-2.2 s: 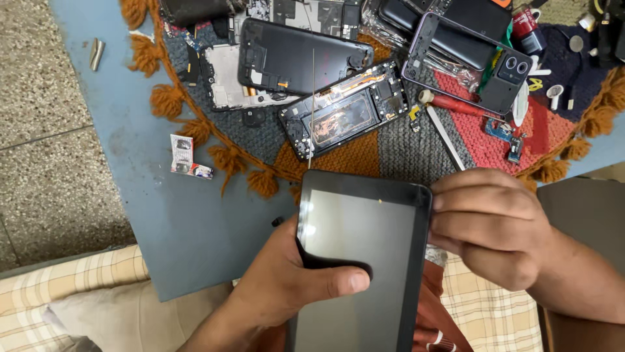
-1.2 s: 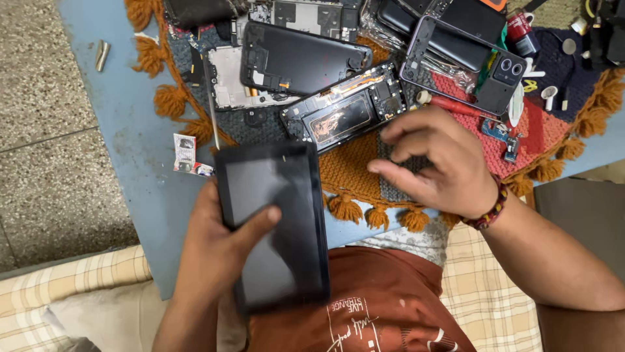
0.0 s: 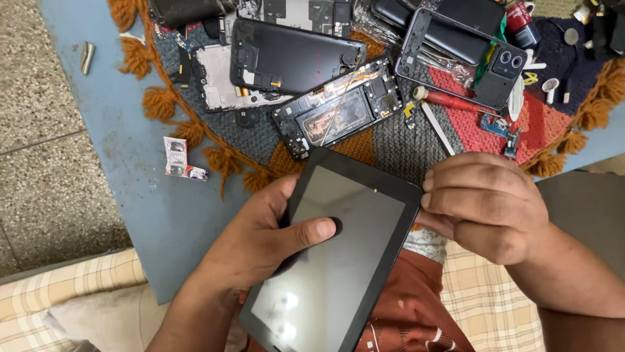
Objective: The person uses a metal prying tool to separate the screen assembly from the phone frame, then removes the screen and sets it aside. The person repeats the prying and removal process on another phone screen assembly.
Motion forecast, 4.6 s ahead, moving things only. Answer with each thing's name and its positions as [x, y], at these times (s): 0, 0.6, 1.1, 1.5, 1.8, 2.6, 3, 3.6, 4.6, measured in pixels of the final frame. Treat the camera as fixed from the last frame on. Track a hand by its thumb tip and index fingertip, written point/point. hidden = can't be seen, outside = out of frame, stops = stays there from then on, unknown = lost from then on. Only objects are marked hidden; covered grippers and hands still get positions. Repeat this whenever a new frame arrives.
black tablet screen assembly: [332, 256] [340, 256] [352, 257] [354, 256] [354, 256] [336, 214] [315, 175] [313, 135] [329, 130]
left hand: [333, 225]/[339, 193] [347, 216]/[356, 194] [358, 208]/[366, 193] [356, 205]/[368, 189] [359, 200]/[372, 187] [290, 198]/[302, 178] [309, 210]/[311, 186] [305, 142]/[304, 131] [309, 154]/[311, 144]
right hand: [402, 212]/[449, 221] [416, 222]/[445, 225] [422, 264]/[439, 255] [433, 276]/[442, 265] [431, 277]/[436, 260] [407, 242]/[392, 216] [367, 182]/[357, 164] [332, 120]/[326, 99] [355, 138]/[366, 90]

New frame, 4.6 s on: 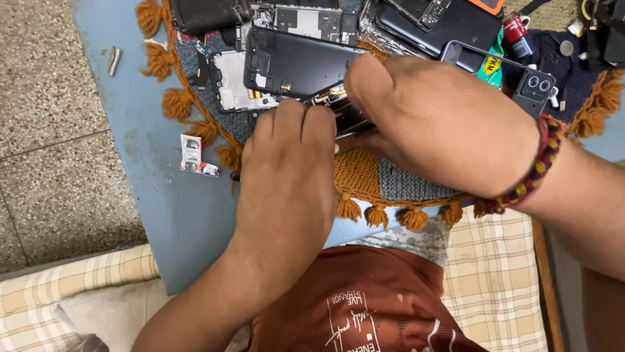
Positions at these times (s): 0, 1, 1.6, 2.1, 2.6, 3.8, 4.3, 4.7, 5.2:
black tablet screen assembly: [340, 129] [334, 189] [326, 184] [320, 160] [325, 184] [324, 209] stops
left hand: [320, 151]/[323, 140] [341, 226]/[347, 196] [375, 189]/[371, 176] [361, 158]/[369, 145] [363, 205]/[371, 176] [355, 253]/[357, 232] [344, 239]/[348, 219] [352, 241]/[348, 220] [344, 243]/[350, 217]
right hand: [363, 138]/[375, 93] [402, 212]/[438, 195] [399, 196]/[422, 169] [389, 152]/[404, 122] [388, 200]/[421, 180] [397, 220]/[419, 220] [445, 208]/[467, 207] [474, 167]/[489, 167] [459, 117]/[482, 107]

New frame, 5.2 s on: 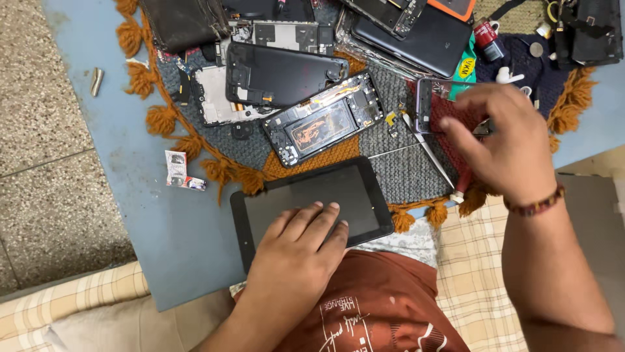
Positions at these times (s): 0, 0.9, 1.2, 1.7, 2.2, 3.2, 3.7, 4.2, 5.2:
black tablet screen assembly: [312, 213] [304, 203] [294, 214] [251, 222] [226, 238] [311, 226] [310, 188] [319, 187] [323, 179]
purple phone frame with camera lenses: [459, 106] [459, 106] [459, 106] [459, 106] [485, 74] [457, 33] stops
black phone chassis with copper markings: [323, 118] [323, 118] [323, 118] [323, 118] [323, 118] [291, 71] [299, 47] stops
left hand: [334, 250]/[340, 224] [282, 254]/[250, 213] [270, 269]/[208, 243] [204, 261]/[211, 248] [186, 271]/[184, 272] [267, 253]/[268, 253] [273, 222]/[274, 221] [282, 232]/[283, 219] [314, 230]/[290, 155]
right hand: [442, 120]/[463, 109] [381, 226]/[379, 215] [379, 248]/[372, 233] [411, 175]/[416, 149] [453, 115]/[457, 108] [322, 54]/[323, 34] [350, 94]/[358, 79] [378, 209]/[396, 202] [356, 184]/[368, 136]

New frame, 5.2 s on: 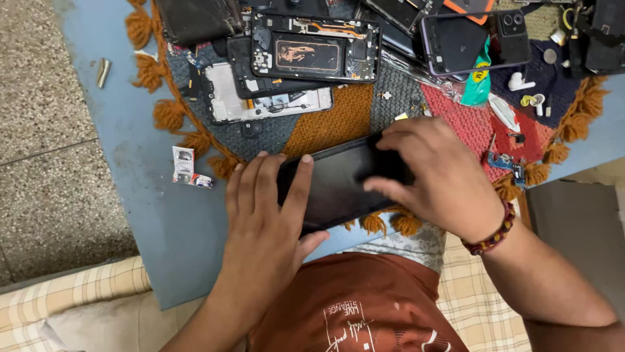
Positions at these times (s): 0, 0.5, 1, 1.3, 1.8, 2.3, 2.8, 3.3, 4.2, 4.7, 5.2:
black tablet screen assembly: [337, 184] [341, 189] [343, 200] [336, 191] [337, 187] [343, 186] [346, 197] [354, 183] [346, 161] [339, 160] [336, 165]
left hand: [325, 235]/[306, 160] [301, 206]/[322, 178] [348, 224]/[332, 210] [342, 201]/[327, 201] [342, 190]/[322, 191] [337, 190]/[322, 188] [322, 181]/[307, 163] [285, 230]/[315, 201] [295, 190]/[295, 184] [290, 184]/[291, 183] [284, 182]/[286, 180]
right hand: [369, 189]/[384, 142] [415, 186]/[428, 168] [409, 210]/[411, 197] [406, 192]/[409, 182] [427, 184]/[442, 173] [432, 182]/[465, 184] [417, 163]/[409, 155] [421, 139]/[407, 136] [433, 155]/[429, 140] [465, 159]/[456, 135] [476, 151]/[469, 143]

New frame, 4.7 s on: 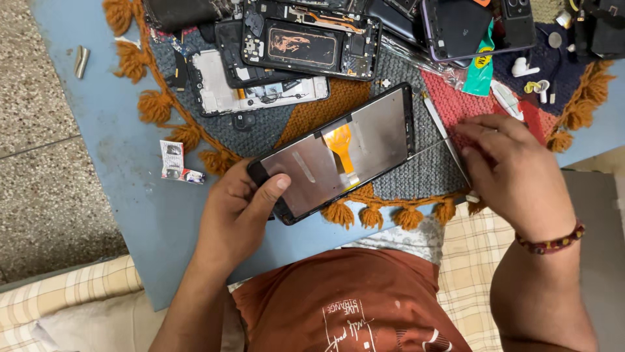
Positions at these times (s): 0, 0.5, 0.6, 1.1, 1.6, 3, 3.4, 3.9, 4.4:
black tablet screen assembly: [334, 154] [332, 160] [332, 159] [329, 164] [328, 160] [322, 165] [345, 162] [355, 159] [336, 166]
long metal tweezers: [445, 139] [445, 139] [445, 139] [445, 139] [445, 139] [570, 133] [544, 216] [475, 202] [467, 211]
left hand: [282, 181]/[284, 179] [276, 179]/[279, 176] [273, 179]/[278, 175] [272, 178]/[279, 175] [273, 179]/[278, 173] [296, 253]/[265, 166] [321, 253]/[303, 182] [369, 219]/[343, 148] [325, 219]/[330, 135]
right hand: [469, 152]/[460, 127] [481, 144]/[474, 135] [485, 146]/[479, 135] [463, 152]/[455, 142] [445, 156]/[443, 149] [575, 148]/[580, 128] [489, 193]/[499, 185] [433, 187]/[446, 177] [424, 203]/[435, 196]

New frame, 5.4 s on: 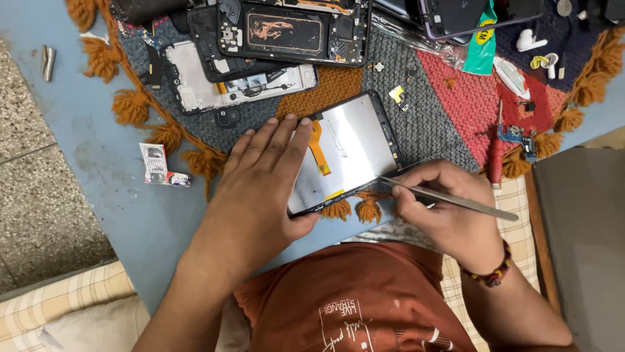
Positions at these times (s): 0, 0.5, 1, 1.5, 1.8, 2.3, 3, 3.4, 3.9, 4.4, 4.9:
long metal tweezers: [449, 198] [431, 227] [431, 224] [473, 190] [469, 189] [468, 182] [455, 212] [462, 190] [458, 200] [469, 182] [468, 181]
left hand: [314, 216]/[302, 122] [314, 218]/[301, 122] [313, 218]/[300, 122] [313, 220]/[302, 123] [314, 223]/[300, 122] [314, 226]/[300, 124] [315, 225]/[303, 123] [314, 222]/[306, 125] [352, 216]/[325, 118] [363, 189]/[324, 115] [363, 192]/[332, 114]
right hand: [399, 193]/[406, 183] [392, 204]/[395, 199] [395, 202]/[397, 197] [424, 179]/[428, 173] [420, 180]/[424, 173] [412, 177]/[417, 171] [413, 191]/[417, 188] [415, 185]/[419, 178] [409, 187]/[416, 182] [418, 179]/[421, 176] [412, 185]/[416, 178]

